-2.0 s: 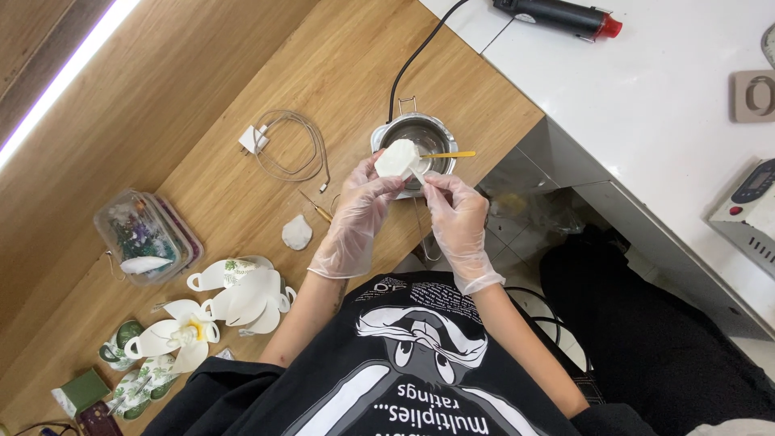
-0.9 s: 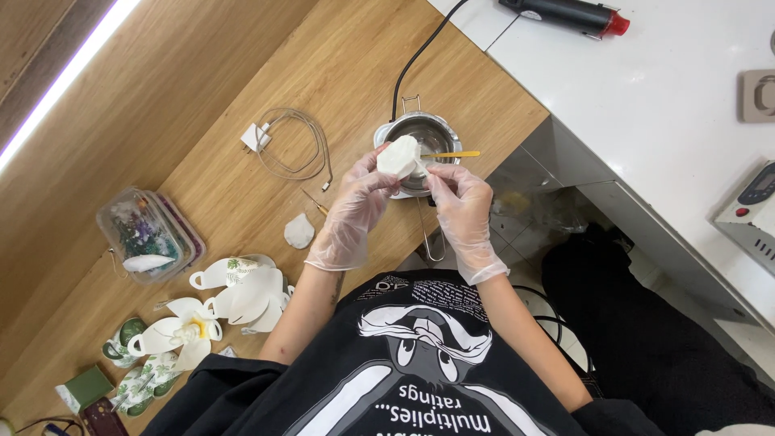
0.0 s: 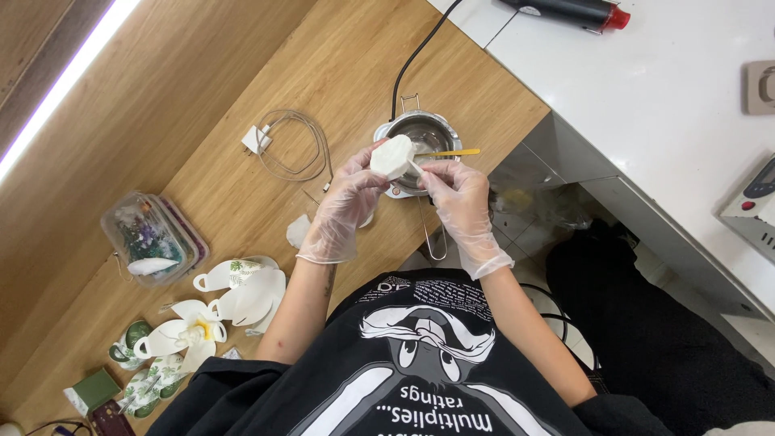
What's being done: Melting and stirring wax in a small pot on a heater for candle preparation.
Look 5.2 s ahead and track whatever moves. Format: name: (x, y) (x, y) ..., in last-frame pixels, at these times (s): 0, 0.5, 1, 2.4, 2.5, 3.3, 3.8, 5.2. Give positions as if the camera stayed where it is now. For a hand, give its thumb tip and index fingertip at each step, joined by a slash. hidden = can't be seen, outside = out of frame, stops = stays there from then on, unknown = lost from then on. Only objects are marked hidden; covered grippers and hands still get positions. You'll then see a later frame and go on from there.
left hand: (382, 178)/(389, 142) (381, 176)/(389, 140) (379, 179)/(391, 140) (362, 184)/(398, 140) (364, 183)/(397, 138) (390, 177)/(393, 138) (385, 178)/(392, 135) (367, 119)/(386, 138)

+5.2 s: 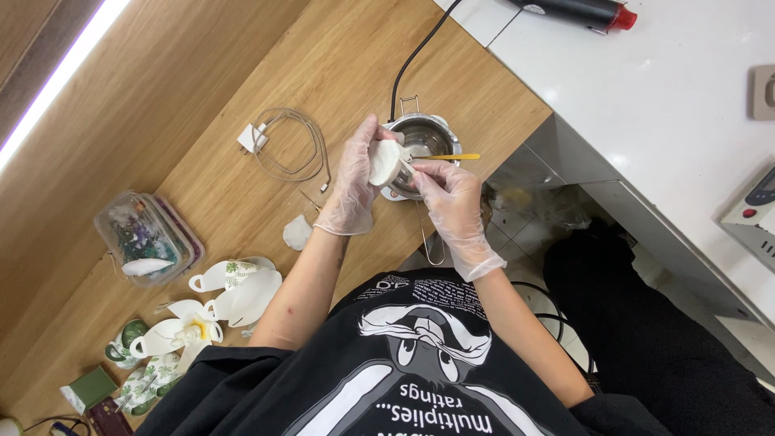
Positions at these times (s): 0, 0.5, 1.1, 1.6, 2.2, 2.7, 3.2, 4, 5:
white silicone petal mold: (385, 162) (381, 165) (381, 166) (390, 168) (394, 163) (397, 148) (395, 132) (393, 143) (389, 140)
yellow-handled white-tipped scraper: (409, 168) (406, 170) (408, 167) (413, 162) (419, 157) (415, 160) (415, 156) (440, 139) (457, 138)
left hand: (369, 118)/(388, 137) (375, 116)/(387, 140) (383, 119)/(392, 147) (396, 122)/(406, 150) (388, 122)/(402, 140) (375, 120)/(397, 125) (368, 108)/(388, 111) (360, 127)/(383, 120) (363, 146)/(380, 124)
right hand: (418, 174)/(413, 168) (415, 174)/(410, 168) (415, 172)/(410, 167) (422, 170)/(416, 167) (426, 166)/(422, 162) (426, 168)/(422, 162) (427, 161)/(423, 154) (419, 150)/(416, 147) (437, 146)/(438, 139)

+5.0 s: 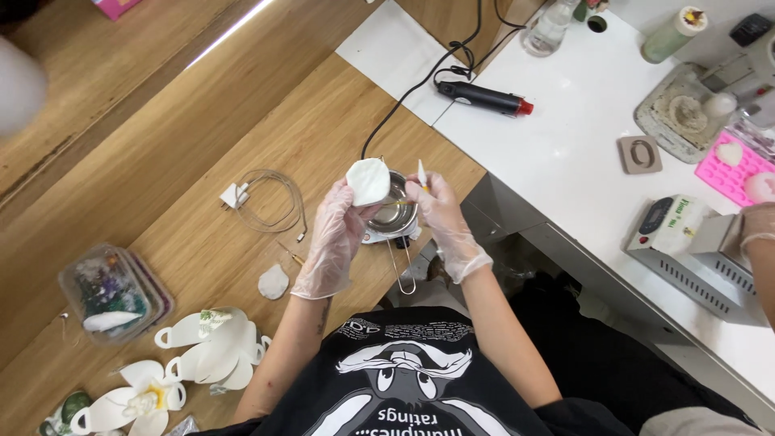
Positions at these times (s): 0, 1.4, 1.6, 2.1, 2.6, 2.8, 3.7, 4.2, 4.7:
white silicone petal mold: (368, 182) (347, 198) (325, 211) (328, 215) (331, 214) (330, 216) (351, 201) (364, 199) (354, 203)
yellow-handled white-tipped scraper: (424, 180) (476, 186) (441, 186) (401, 155) stops
long gold spoon: (390, 203) (390, 203) (390, 203) (390, 203) (384, 192) (383, 194) (391, 186) (405, 177) (393, 197)
left hand: (347, 186)/(359, 170) (322, 203)/(336, 194) (300, 217)/(318, 206) (302, 218)/(321, 207) (312, 217)/(324, 205) (309, 219)/(322, 206) (335, 202)/(347, 200) (347, 199)/(357, 199) (340, 199)/(353, 204)
right hand: (408, 187)/(408, 182) (469, 172)/(465, 168) (438, 175)/(436, 171) (431, 182)/(431, 192) (422, 183)/(427, 191) (421, 180)/(425, 191) (446, 186)/(446, 200) (448, 184)/(449, 196) (430, 191)/(430, 201)

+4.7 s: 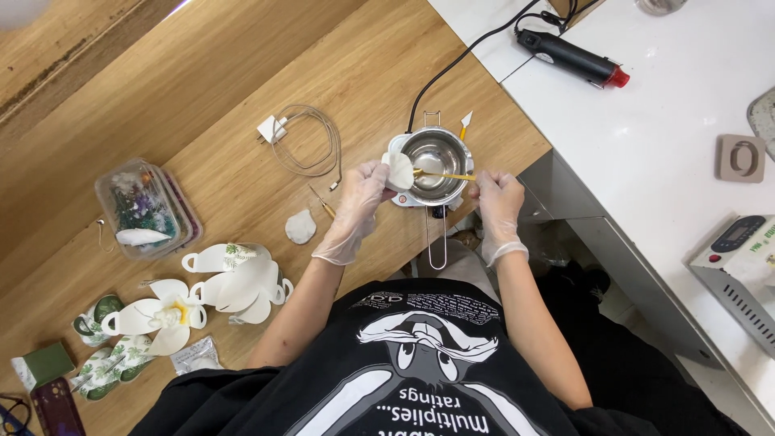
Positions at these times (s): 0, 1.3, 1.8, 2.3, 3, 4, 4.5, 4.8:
white silicone petal mold: (398, 171) (405, 168) (410, 159) (409, 154) (408, 155) (402, 157) (420, 169) (423, 169)
long gold spoon: (447, 176) (445, 173) (451, 172) (471, 158) (465, 171) (452, 169) (455, 171) (463, 166)
left hand: (385, 164)/(397, 172) (393, 161)/(404, 169) (395, 156)/(404, 156) (399, 157)/(406, 147) (399, 157)/(407, 153) (388, 158)/(399, 155) (398, 162)/(411, 163) (403, 161)/(415, 161)
right hand: (484, 171)/(481, 182) (478, 167)/(477, 178) (499, 177)/(495, 192) (503, 159)/(502, 174) (510, 181)/(506, 195) (486, 163)/(484, 176) (507, 175)/(502, 189) (506, 175)/(502, 189)

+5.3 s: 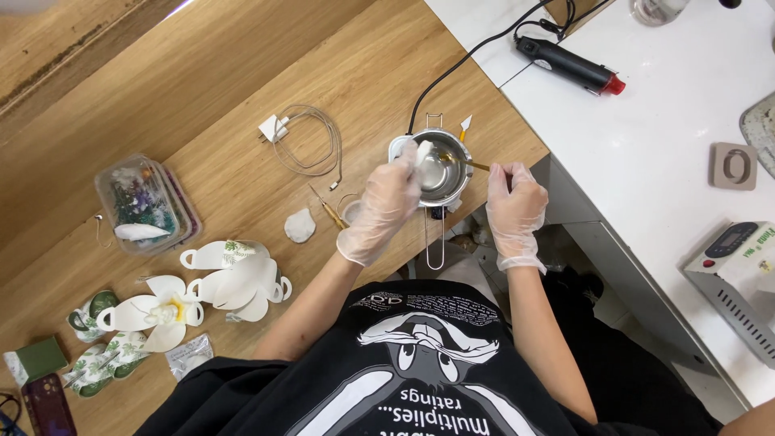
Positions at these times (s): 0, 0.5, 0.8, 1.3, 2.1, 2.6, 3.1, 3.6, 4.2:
white silicone petal mold: (421, 155) (424, 169) (422, 153) (405, 167) (425, 164) (446, 166) (450, 191) (450, 185) (451, 176)
white silicone petal mold cover: (299, 225) (299, 225) (299, 225) (292, 216) (397, 270) (519, 166) (459, 169) stops
left hand: (412, 170)/(412, 149) (416, 165)/(419, 161) (409, 151)/(417, 147) (384, 166)/(393, 160) (406, 166)/(420, 150) (413, 155)/(440, 150) (429, 163)/(451, 157) (440, 172)/(452, 161) (438, 172)/(445, 157)
right hand: (495, 165)/(500, 175) (477, 159)/(490, 158) (392, 312)/(390, 312) (278, 230)/(261, 213) (388, 261)/(379, 258) (534, 165)/(539, 153) (475, 157)/(482, 148) (456, 194)/(456, 177) (466, 177)/(470, 175)

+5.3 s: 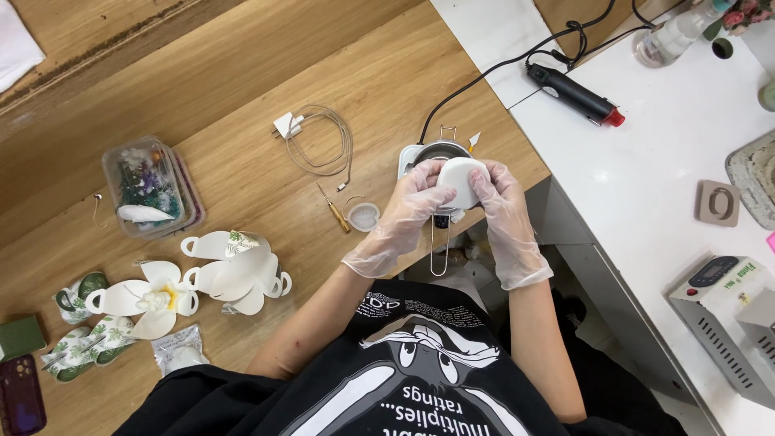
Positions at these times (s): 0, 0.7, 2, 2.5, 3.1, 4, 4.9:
white silicone petal mold: (461, 187) (463, 193) (456, 180) (450, 173) (448, 165) (459, 172) (461, 178)
white silicone petal mold cover: (461, 182) (465, 186) (456, 176) (450, 167) (448, 160) (459, 167) (461, 173)
left hand: (453, 189)/(456, 168) (459, 191)/(462, 171) (447, 185)/(451, 163) (442, 177)/(444, 155) (437, 174)/(437, 152) (451, 177)/(449, 155) (454, 182)/(453, 159)
right hand: (475, 171)/(466, 168) (467, 182)/(456, 163) (467, 172)/(450, 164) (463, 168)/(447, 161) (450, 174)/(439, 171) (454, 185)/(451, 166) (475, 167)/(464, 159)

